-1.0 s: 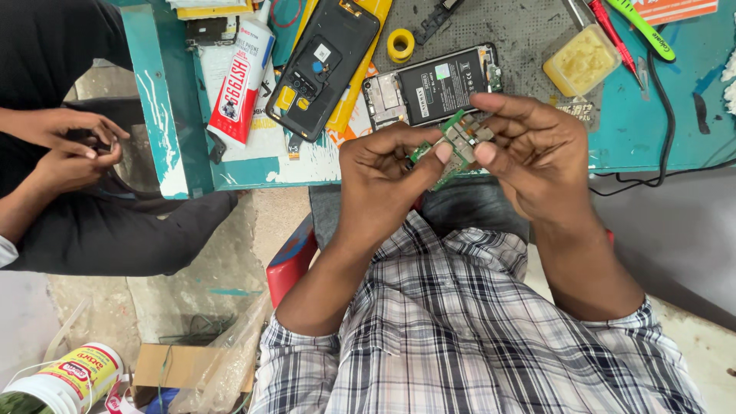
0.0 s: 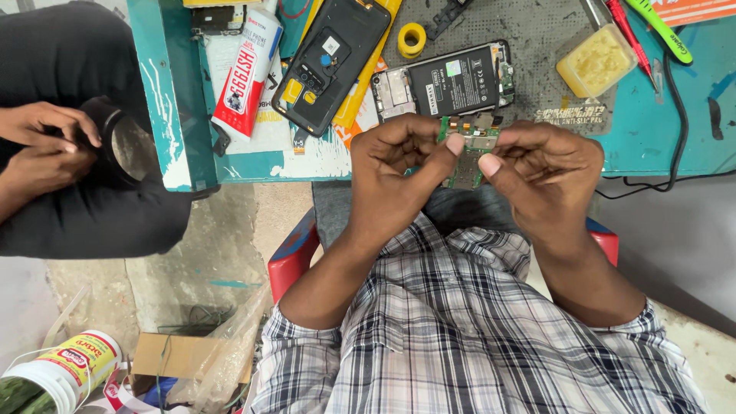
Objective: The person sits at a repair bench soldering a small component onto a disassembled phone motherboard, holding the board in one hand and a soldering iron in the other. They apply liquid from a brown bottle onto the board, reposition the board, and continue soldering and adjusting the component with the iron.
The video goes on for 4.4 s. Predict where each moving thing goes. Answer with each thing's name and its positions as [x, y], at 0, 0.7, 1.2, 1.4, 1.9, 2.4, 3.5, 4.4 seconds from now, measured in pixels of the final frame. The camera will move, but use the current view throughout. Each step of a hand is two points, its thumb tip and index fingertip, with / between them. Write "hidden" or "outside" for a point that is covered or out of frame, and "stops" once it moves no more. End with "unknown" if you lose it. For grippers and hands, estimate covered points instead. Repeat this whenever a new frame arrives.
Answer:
green phone motherboard: [469, 149] [489, 138] [488, 139] [487, 138] [473, 145] [475, 155] [468, 159] [516, 93]
left hand: [454, 143]/[451, 139] [453, 149]/[450, 120] [434, 151]/[446, 139] [460, 168]/[451, 136] [454, 169]/[447, 137] [453, 188]/[445, 146] [436, 172]/[430, 138] [421, 134]/[377, 99]
right hand: [488, 160]/[498, 135] [486, 158]/[497, 161] [482, 164]/[481, 170] [478, 168]/[478, 170] [478, 170]/[478, 163] [479, 179]/[489, 158] [475, 180]/[486, 160] [513, 111]/[535, 90]

